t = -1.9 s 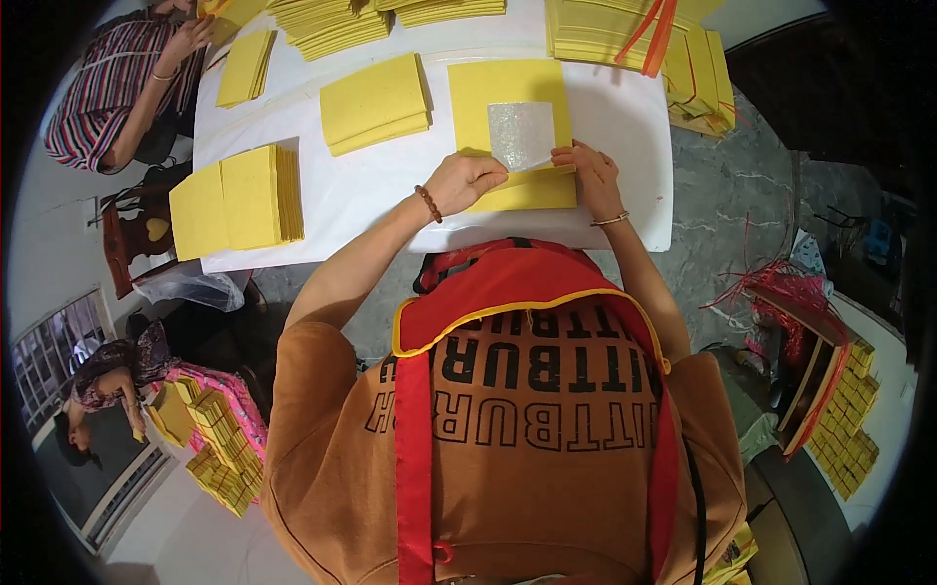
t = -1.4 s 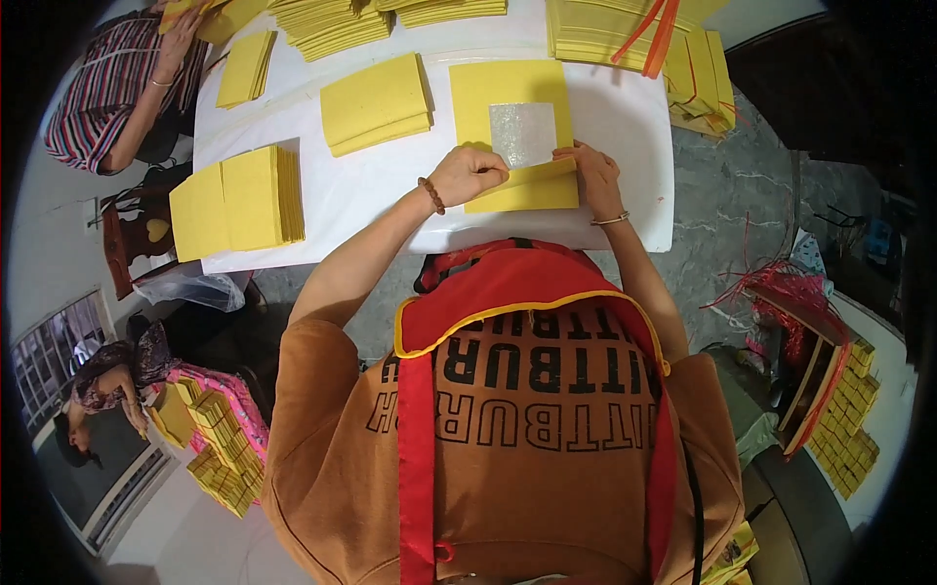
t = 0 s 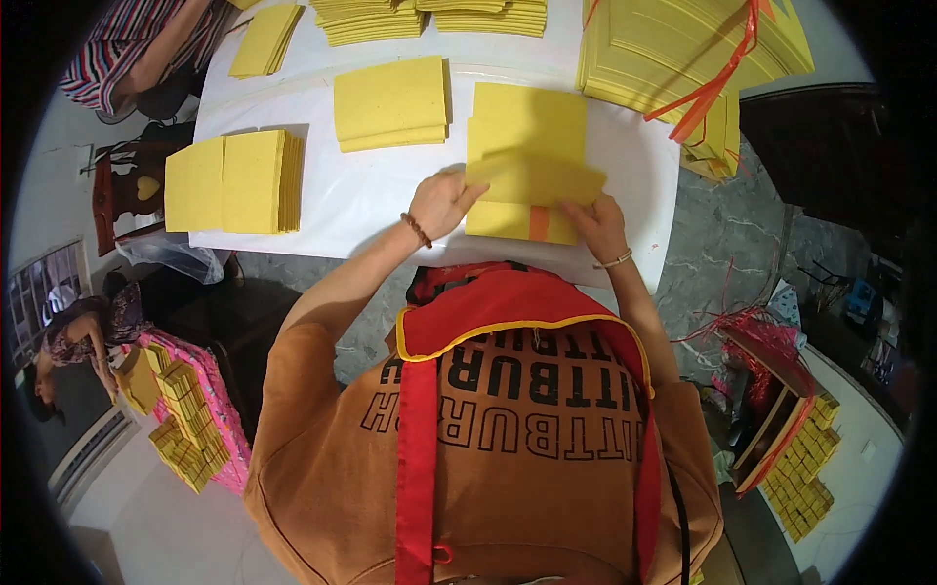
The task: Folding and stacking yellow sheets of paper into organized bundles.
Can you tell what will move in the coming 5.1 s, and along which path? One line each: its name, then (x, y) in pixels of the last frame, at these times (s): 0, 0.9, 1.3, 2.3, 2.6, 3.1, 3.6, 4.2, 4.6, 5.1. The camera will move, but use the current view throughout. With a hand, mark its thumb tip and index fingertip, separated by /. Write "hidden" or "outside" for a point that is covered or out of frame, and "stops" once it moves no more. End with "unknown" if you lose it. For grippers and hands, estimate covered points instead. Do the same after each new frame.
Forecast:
yellow paper sheets with silver foil square: (534, 173) (530, 154) (531, 155) (387, 89) (391, 97) stops
left hand: (486, 191)/(484, 185) (505, 169)/(496, 130) (534, 190)/(541, 154) (401, 112)/(411, 77) (391, 136)/(406, 95) (403, 140)/(414, 93) (505, 229)/(507, 213) (500, 220)/(507, 213) (493, 220)/(511, 209) (498, 231)/(537, 228)
right hand: (561, 206)/(562, 191) (560, 176)/(578, 151) (540, 192)/(560, 156) (603, 187)/(602, 161) (593, 194)/(586, 177) (570, 205)/(567, 188) (572, 202)/(566, 194) (572, 221)/(568, 192) (581, 219)/(567, 196) (578, 211)/(561, 191)

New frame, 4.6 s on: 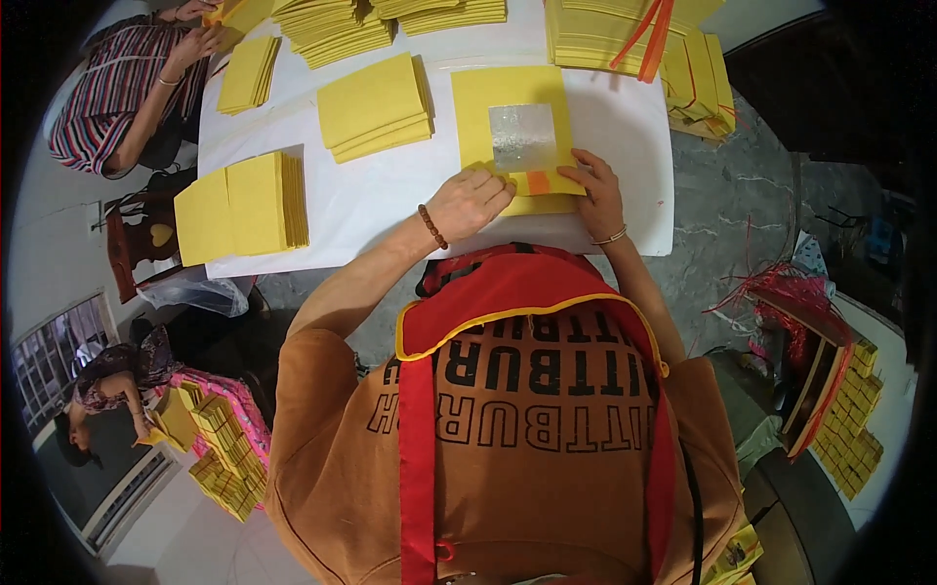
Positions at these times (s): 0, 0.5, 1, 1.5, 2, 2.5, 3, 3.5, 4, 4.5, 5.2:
left hand: (493, 203)/(508, 189) (500, 213)/(537, 202) (508, 223)/(527, 201) (508, 200)/(523, 188) (508, 223)/(535, 191) (508, 223)/(534, 189) (505, 191)/(516, 180) (509, 217)/(534, 188) (514, 210)/(523, 191) (515, 198)/(509, 189) (514, 206)/(517, 187)
right hand: (583, 190)/(563, 168) (578, 182)/(557, 164) (577, 190)/(571, 161) (584, 170)/(576, 153) (595, 165)/(575, 155) (598, 165)/(575, 155) (601, 163)/(582, 150) (577, 177)/(580, 150) (580, 172)/(581, 149) (568, 169)/(564, 156) (583, 167)/(571, 162)

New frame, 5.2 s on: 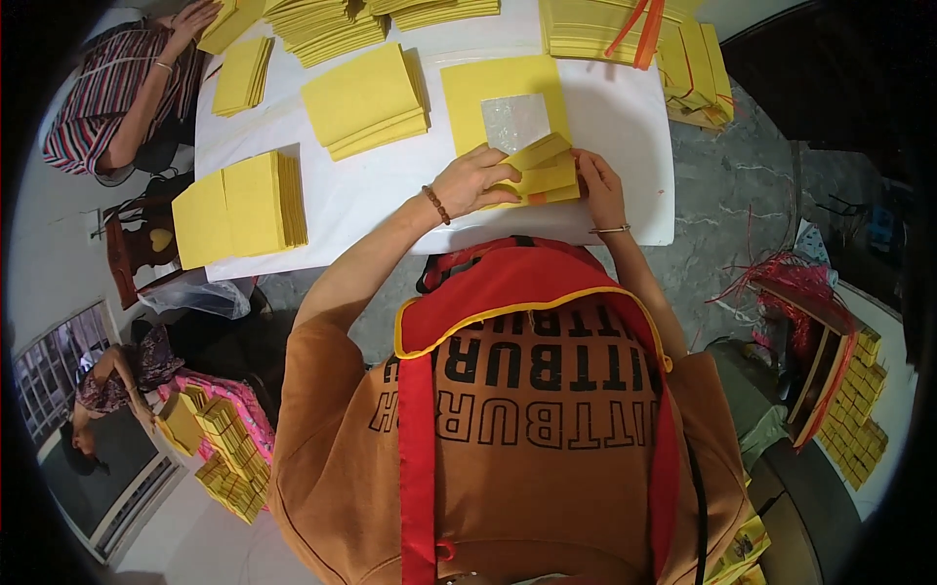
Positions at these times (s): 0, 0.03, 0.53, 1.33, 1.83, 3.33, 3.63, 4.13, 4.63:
yellow paper sheets with silver foil square: (508, 123) (508, 123) (510, 125) (502, 109) (527, 122) (523, 138) (521, 137) stops
left hand: (513, 199)/(515, 180) (513, 197)/(515, 180) (510, 194)/(532, 173) (472, 103)/(436, 33) (454, 109)/(442, 52) (487, 156)/(477, 147) (484, 151)/(471, 145) (483, 142)/(463, 123) (541, 173)/(538, 129)
right hand: (581, 158)/(569, 154) (581, 159)/(570, 153) (543, 165)/(583, 115) (577, 169)/(561, 124) (569, 128)/(558, 99) (559, 163)/(570, 134) (558, 159)/(566, 137) (555, 153)/(563, 134) (554, 163)/(565, 136)

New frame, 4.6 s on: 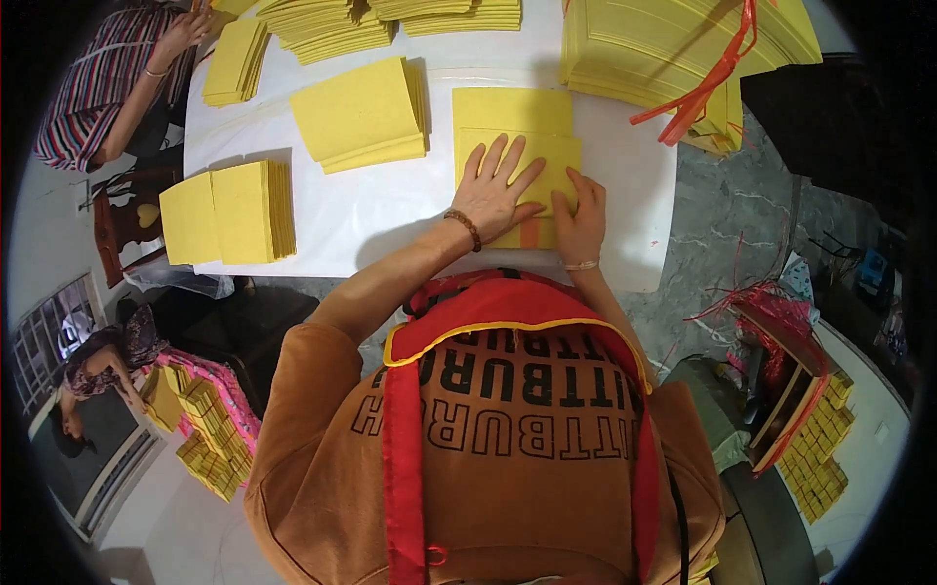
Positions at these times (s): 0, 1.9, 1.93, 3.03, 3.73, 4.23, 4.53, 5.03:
yellow paper sheets with silver foil square: (518, 173) (376, 104) (377, 105) (362, 98) stops
yellow paper sheets with silver foil square: (509, 174) (509, 174) (509, 174) (516, 165) (516, 158) (515, 156) (515, 157) (518, 204)
left hand: (539, 207)/(542, 162) (377, 147)/(387, 96) (377, 146)/(388, 95) (505, 232)/(504, 222) (499, 209)/(500, 205) (502, 214)/(501, 206) (475, 208)/(496, 177) (471, 231)/(485, 218)
right hand: (553, 199)/(569, 172) (578, 216)/(581, 196) (578, 216)/(580, 196) (577, 204)/(564, 200) (573, 212)/(566, 196) (561, 209)/(564, 194) (567, 207)/(566, 193) (553, 242)/(548, 224)

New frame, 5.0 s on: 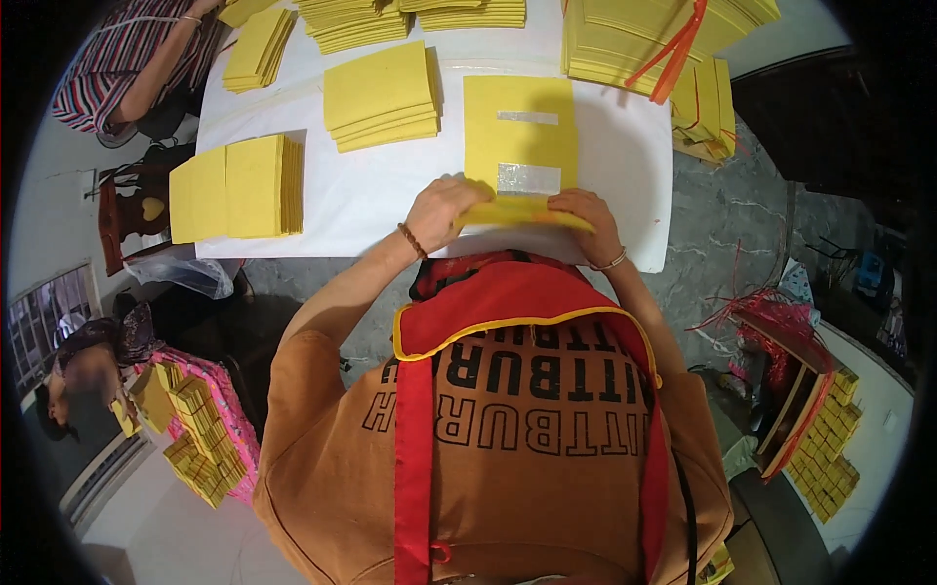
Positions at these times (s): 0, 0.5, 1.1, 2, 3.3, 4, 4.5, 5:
yellow paper sheets with silver foil square: (524, 180) (524, 160) (521, 158) (520, 164) (384, 90) (376, 86) stops
left hand: (478, 210)/(491, 197) (486, 168)/(478, 153) (488, 163)/(462, 129) (531, 197)/(535, 154) (372, 123)/(397, 90) (406, 133)/(425, 91) (502, 210)/(501, 198) (500, 198)/(497, 198)
right hand: (558, 220)/(552, 203) (558, 182)/(574, 152) (556, 172)/(573, 146) (518, 229)/(537, 183) (589, 194)/(584, 183) (580, 196)/(584, 177) (574, 188)/(566, 182) (579, 182)/(569, 180)

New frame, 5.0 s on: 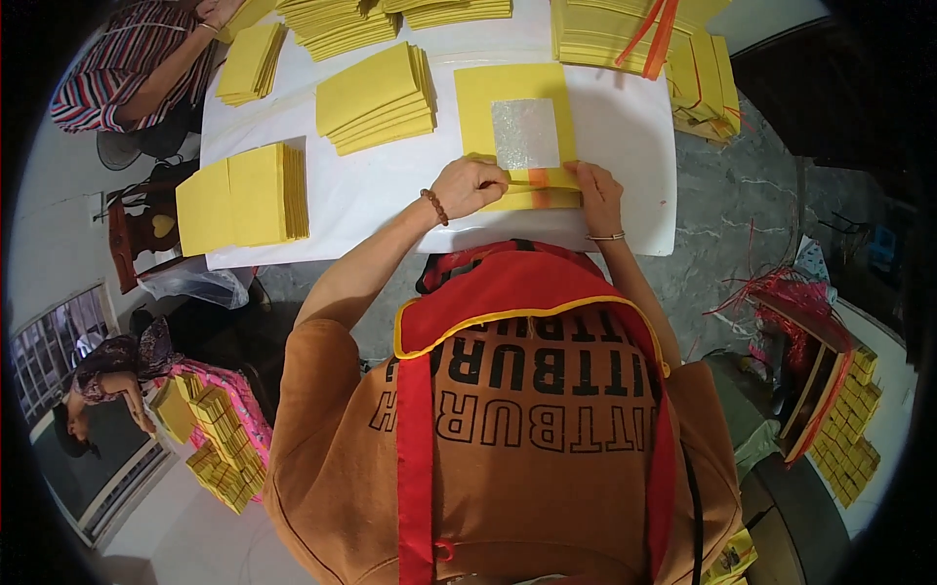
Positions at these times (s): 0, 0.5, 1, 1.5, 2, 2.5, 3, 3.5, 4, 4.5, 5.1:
yellow paper sheets with silver foil square: (517, 130) (517, 126) (518, 125) (526, 171) (526, 156) (522, 155) (520, 157) (521, 155) (481, 101) (372, 89) (366, 84)
left hand: (502, 189)/(500, 189) (500, 179)/(500, 180) (470, 173)/(495, 146) (480, 205)/(487, 191) (484, 166)/(474, 170) (478, 163)/(474, 155) (538, 189)/(541, 148) (524, 197)/(533, 156) (459, 125)/(473, 86) (373, 127)/(384, 88) (384, 123)/(392, 78)
right hand: (582, 167)/(572, 166) (561, 186)/(567, 166) (566, 183)/(569, 166) (558, 209)/(548, 191) (553, 173)/(569, 137) (553, 163)/(565, 135) (551, 165)/(564, 139) (528, 217)/(545, 170) (619, 166)/(606, 151) (598, 173)/(589, 164) (582, 173)/(580, 159)

